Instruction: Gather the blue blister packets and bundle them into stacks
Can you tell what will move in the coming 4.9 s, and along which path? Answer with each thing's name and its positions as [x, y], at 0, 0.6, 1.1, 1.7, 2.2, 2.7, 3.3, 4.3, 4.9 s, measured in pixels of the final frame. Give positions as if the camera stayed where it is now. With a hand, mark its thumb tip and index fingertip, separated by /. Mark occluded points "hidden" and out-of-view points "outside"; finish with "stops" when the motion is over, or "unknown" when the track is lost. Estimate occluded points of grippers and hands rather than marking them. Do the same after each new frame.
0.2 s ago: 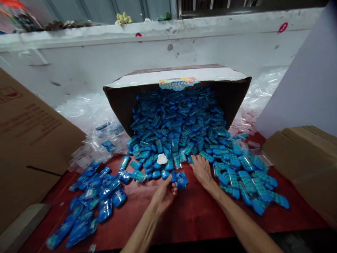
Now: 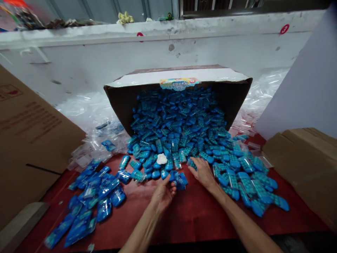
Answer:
blue blister packet: [192, 164] [185, 179] [183, 180] [183, 178] [183, 181] [182, 178] [181, 182] [178, 183] [178, 185]
left hand: [172, 174]/[171, 180] [172, 175]/[173, 180] [172, 175]/[173, 179] [172, 172]/[174, 173] [176, 175]/[177, 174] [177, 177]/[178, 174] [176, 179]/[178, 180] stops
right hand: [191, 167]/[189, 159] [183, 185]/[180, 173] [182, 184]/[178, 174] [182, 182]/[178, 172] [182, 185]/[179, 169] [182, 181]/[180, 167] [183, 188]/[180, 178] [181, 186]/[182, 175] [182, 195]/[181, 164]

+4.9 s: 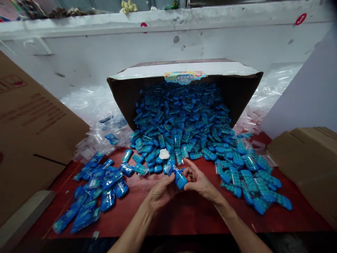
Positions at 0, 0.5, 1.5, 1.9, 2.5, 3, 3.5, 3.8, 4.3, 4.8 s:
blue printed plastic sleeve: hidden hidden hidden hidden hidden [177, 177] [176, 175] [177, 172] [178, 170] [172, 172]
left hand: [176, 174]/[181, 174] [178, 175]/[185, 176] [177, 179]/[183, 177] [177, 177]/[185, 178] [181, 182]/[186, 176] [127, 175]/[135, 170] [178, 176]/[178, 177] [177, 173]/[178, 176] [177, 167]/[177, 173] [169, 168]/[170, 175]
right hand: [184, 190]/[184, 160] [183, 186]/[184, 162] [182, 189]/[182, 164] [182, 187]/[183, 163] [185, 190]/[183, 166] [182, 174]/[181, 174] [181, 175]/[178, 170] [179, 170]/[180, 174] [181, 165]/[182, 173] [192, 150]/[188, 145]

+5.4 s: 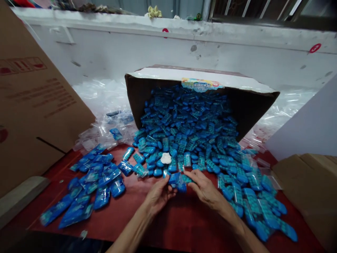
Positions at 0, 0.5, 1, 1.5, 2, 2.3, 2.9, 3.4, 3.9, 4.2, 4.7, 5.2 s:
blue printed plastic sleeve: [174, 179] [176, 183] [178, 181] [179, 176] [182, 176] [182, 179] [182, 181] hidden hidden hidden hidden hidden
blue blister packet: [185, 179] [187, 183] [187, 185] [184, 178] [184, 179] [184, 182] [184, 184] hidden hidden hidden hidden hidden
blue blister packet: hidden hidden hidden hidden hidden hidden hidden [181, 161] [182, 164] [179, 174] [175, 165] hidden
left hand: [170, 176]/[170, 182] [171, 177]/[172, 185] [174, 176]/[175, 179] [174, 171]/[177, 172] [181, 173]/[186, 174] [183, 177]/[188, 177] [184, 183]/[190, 183] [138, 173]/[145, 170] [174, 178]/[175, 178] [178, 173]/[179, 175] [174, 167]/[173, 169] [172, 183]/[173, 183]
right hand: [190, 183]/[184, 172] [190, 187]/[186, 176] [186, 187]/[184, 177] [186, 179]/[183, 166] [185, 186]/[184, 162] [185, 194]/[183, 162] [183, 194]/[183, 167] [180, 169]/[179, 167] [181, 168]/[182, 164] [182, 175]/[178, 171] [183, 181]/[182, 181] [181, 185]/[181, 183]

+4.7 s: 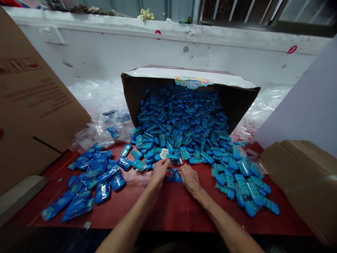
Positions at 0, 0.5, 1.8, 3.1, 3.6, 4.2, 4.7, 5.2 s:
blue printed plastic sleeve: [175, 174] [175, 175] [175, 169] [172, 168] [168, 169] [165, 171] [169, 172] [171, 172]
blue blister packet: hidden hidden hidden hidden hidden [181, 164] [180, 171] [182, 175]
left hand: [171, 160]/[171, 162] [170, 174]/[171, 174] [176, 169]/[175, 173] [172, 166]/[173, 168] [164, 167]/[164, 172] [162, 170]/[162, 175] [165, 170]/[166, 175] [167, 168]/[171, 171]
right hand: [180, 172]/[179, 173] [178, 175]/[178, 174] [178, 167]/[180, 174] [174, 163]/[176, 171] [173, 162]/[173, 166] [176, 170]/[177, 161] [180, 176]/[177, 164] [179, 180]/[177, 167]

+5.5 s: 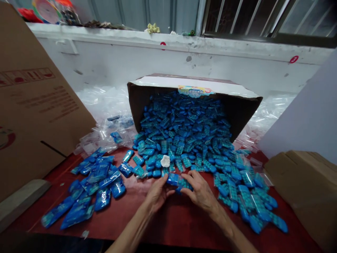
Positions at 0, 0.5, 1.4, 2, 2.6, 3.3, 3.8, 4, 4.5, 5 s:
blue printed plastic sleeve: [173, 180] [174, 178] [177, 178] [178, 178] [180, 182] [178, 184] [178, 186] [179, 184] [179, 183] hidden
left hand: [169, 175]/[172, 176] [170, 174]/[173, 175] [171, 173]/[176, 174] [174, 176]/[177, 175] [179, 181]/[183, 182] [179, 181]/[184, 180] [179, 182]/[184, 181] [179, 181]/[186, 181] [181, 185]/[187, 183] [110, 171]/[126, 163]
right hand: [183, 188]/[180, 176] [184, 188]/[181, 176] [183, 185]/[183, 172] [185, 185]/[183, 172] [183, 194]/[180, 170] [181, 191]/[182, 170] [178, 197]/[181, 169] [181, 193]/[183, 170] [182, 195]/[183, 171] [183, 183]/[181, 179]

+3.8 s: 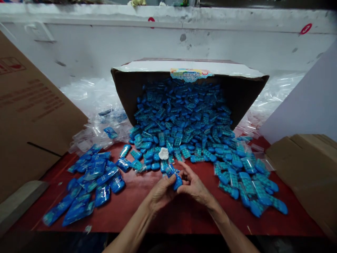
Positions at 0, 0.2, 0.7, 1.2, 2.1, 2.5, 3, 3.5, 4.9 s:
pile of sleeved blue packets: [93, 181] [93, 181] [93, 181] [93, 181] [93, 182] [82, 199] [46, 220] [81, 187] hidden
left hand: [177, 175]/[183, 173] [177, 174]/[184, 174] [179, 178]/[186, 175] [102, 169]/[121, 160] [127, 160]/[125, 153] [112, 182]/[111, 175] [52, 237]/[58, 238] [92, 161]/[92, 156] unknown
right hand: [177, 191]/[179, 162] [180, 186]/[181, 162] [181, 187]/[181, 163] [182, 175]/[180, 171] [179, 177]/[180, 180] [179, 178]/[180, 181] [177, 179]/[176, 175] [110, 166]/[112, 156] [160, 186]/[158, 184]

